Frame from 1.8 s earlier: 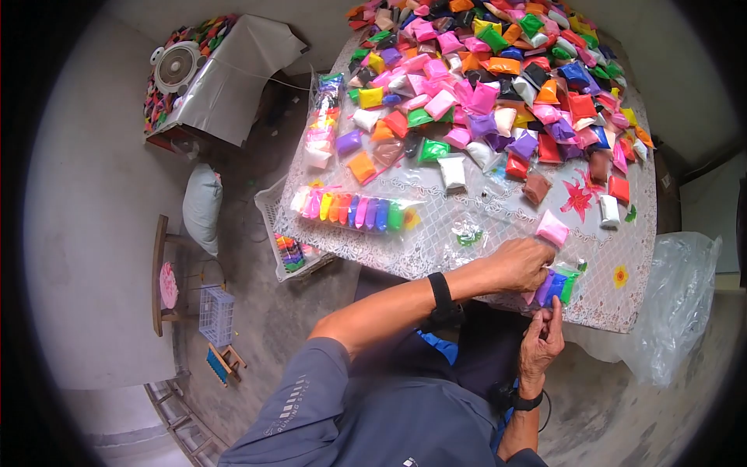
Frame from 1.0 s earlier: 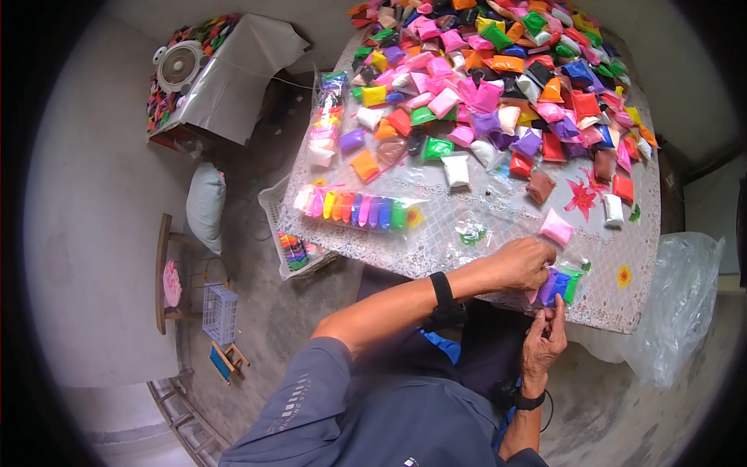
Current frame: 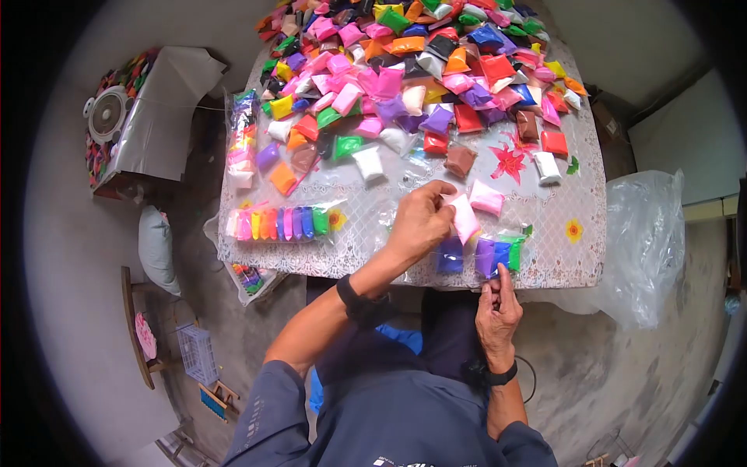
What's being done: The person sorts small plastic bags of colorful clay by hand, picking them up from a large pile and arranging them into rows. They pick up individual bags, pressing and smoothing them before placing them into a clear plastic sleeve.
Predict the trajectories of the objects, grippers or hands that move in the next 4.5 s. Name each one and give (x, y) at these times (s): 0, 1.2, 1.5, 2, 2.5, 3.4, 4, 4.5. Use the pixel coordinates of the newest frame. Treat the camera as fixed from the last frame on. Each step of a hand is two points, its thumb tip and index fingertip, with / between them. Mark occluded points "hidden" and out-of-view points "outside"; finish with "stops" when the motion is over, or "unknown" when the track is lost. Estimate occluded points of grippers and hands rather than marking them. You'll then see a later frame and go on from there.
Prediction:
light pink clay bag: (463, 217) (364, 189) (361, 197) (369, 203) (346, 177) (366, 202) (359, 207) (359, 207)
left hand: (450, 207)/(451, 191) (347, 174)/(350, 167) (340, 184)/(345, 181) (350, 193)/(350, 186) (326, 171)/(330, 166) (345, 187)/(350, 185) (355, 151)/(351, 146) (400, 121)/(405, 83)
right hand: (487, 284)/(501, 261) (486, 284)/(501, 259) (485, 286)/(499, 261) (486, 285)/(499, 261) (485, 285)/(499, 260) (488, 301)/(491, 283) (501, 348)/(506, 335) (490, 393)/(486, 394)

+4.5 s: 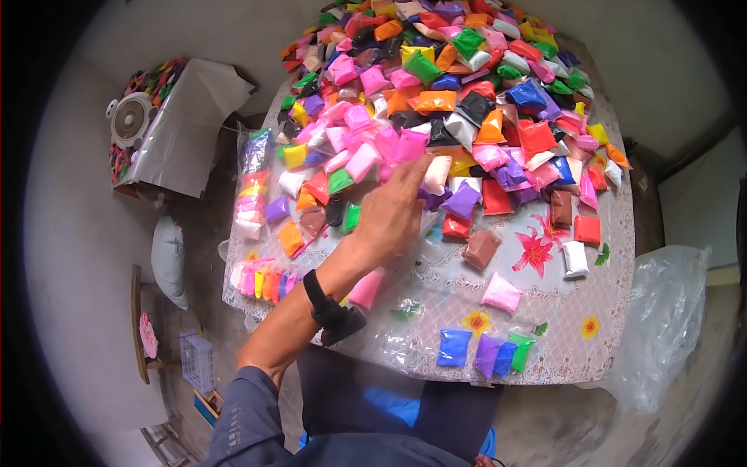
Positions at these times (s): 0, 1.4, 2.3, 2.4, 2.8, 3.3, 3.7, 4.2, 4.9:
hot pink clay bag: (411, 147) (411, 147) (370, 167) (366, 187) (386, 378) (387, 429) (378, 427) (369, 429) (381, 436)
left hand: (418, 202)/(427, 156) (411, 186)/(397, 168) (375, 163)/(364, 150) (358, 183)/(355, 175) (374, 371)/(369, 364) (374, 419)/(377, 415) (368, 405)/(370, 412) (368, 433)/(373, 423) (375, 437)/(380, 429)
right hand: (476, 461)/(473, 460) (475, 454)/(484, 445) (472, 457)/(484, 446) (473, 459)/(484, 447) (462, 450)/(467, 438) (388, 431)/(392, 431) (381, 431)/(380, 435) (378, 434)/(377, 433) (388, 434)/(388, 433)

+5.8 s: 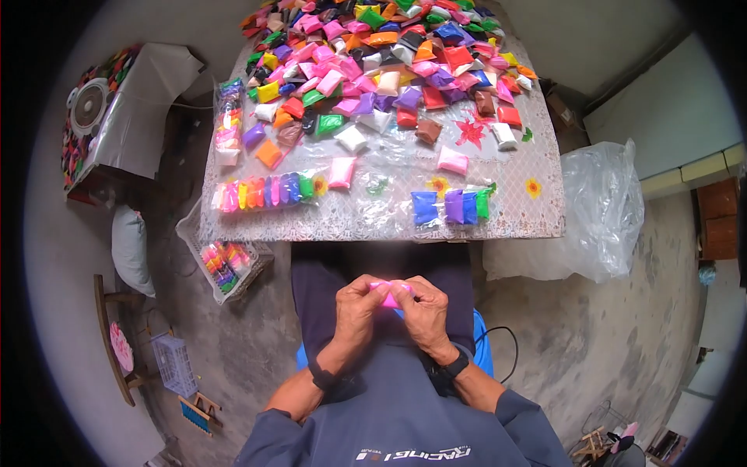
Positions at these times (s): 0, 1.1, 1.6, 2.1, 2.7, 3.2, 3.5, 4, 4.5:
left hand: (385, 283)/(386, 285) (389, 301)/(392, 295) (387, 293)/(389, 295) (386, 292)/(389, 284) (384, 285)/(385, 288) (381, 283)/(384, 288) (393, 298)/(391, 296) (391, 291)/(390, 291) (391, 288)/(393, 287)
right hand: (395, 285)/(392, 282) (390, 303)/(388, 300) (390, 299)/(391, 303) (394, 296)/(392, 288) (392, 294)/(388, 292) (393, 293)/(396, 302) (399, 291)/(400, 301) (398, 289)/(393, 287) (397, 291)/(392, 289)

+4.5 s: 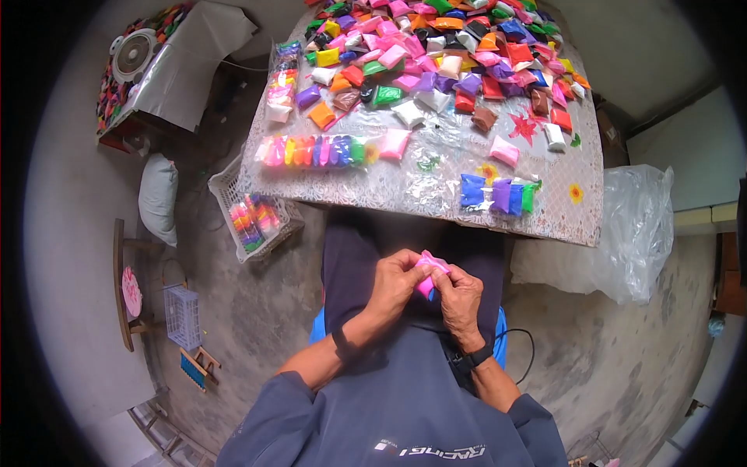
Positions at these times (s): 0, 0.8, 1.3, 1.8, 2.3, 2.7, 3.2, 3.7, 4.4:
hot pink clay bag: (430, 272) (436, 270) (437, 268) (438, 267) (445, 253) (445, 259) (444, 249) stops
left hand: (430, 263)/(432, 264) (433, 266)/(436, 261) (432, 261)/(434, 258) (436, 256)/(437, 255) (442, 249)/(441, 248) (445, 257)/(444, 250) (439, 246)/(439, 241) (438, 247)/(439, 246) (437, 254)/(436, 254)
right hand: (435, 268)/(429, 265) (443, 264)/(438, 259) (440, 263)/(437, 254) (443, 262)/(438, 256) (455, 243)/(447, 256) (447, 252)/(443, 246) (445, 245)/(440, 236) (447, 248)/(441, 238) (435, 267)/(433, 271)

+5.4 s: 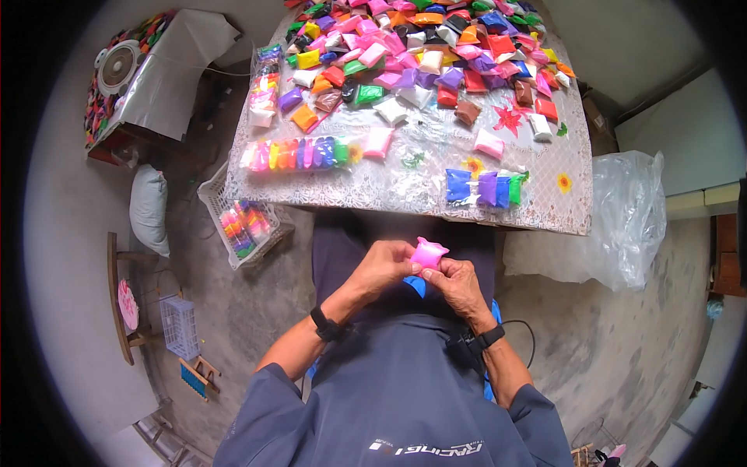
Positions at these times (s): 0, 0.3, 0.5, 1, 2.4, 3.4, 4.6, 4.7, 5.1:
hot pink clay bag: (427, 255) (427, 251) (428, 252) (421, 260) (425, 262) (423, 285) (425, 259) (423, 256) (368, 216)
left hand: (423, 265)/(421, 261) (423, 259)/(421, 257) (423, 258)/(420, 257) (423, 257)/(427, 250) (428, 244)/(435, 245) (427, 263)/(429, 266) (408, 258)/(401, 256) (408, 258)/(403, 254) (354, 221)/(354, 218)
right hand: (423, 268)/(422, 272) (423, 263)/(423, 272) (424, 264)/(428, 276) (419, 274)/(428, 285) (421, 272)/(420, 280) (419, 289)/(417, 295) (423, 268)/(423, 274) (420, 265)/(419, 271) (366, 229)/(361, 238)

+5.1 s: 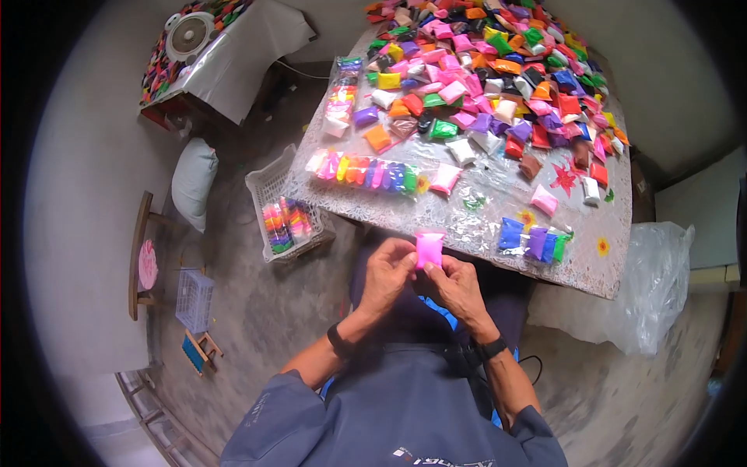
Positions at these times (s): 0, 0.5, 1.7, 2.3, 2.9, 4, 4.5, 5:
hot pink clay bag: (430, 249) (375, 213) (365, 208) (386, 239) (410, 261) (429, 279) (435, 288) (446, 287)
left hand: (416, 250)/(415, 247) (364, 217)/(367, 213) (367, 211)/(358, 203) (383, 236)/(387, 228) (403, 261)/(406, 250) (424, 270)/(429, 266) (433, 280)/(438, 271) (453, 275)/(454, 269)
right hand: (427, 260)/(419, 268) (366, 223)/(368, 227) (363, 226)/(369, 223) (400, 253)/(410, 236) (413, 275)/(415, 276) (423, 288)/(421, 288) (431, 296)/(427, 295) (441, 297)/(437, 296)

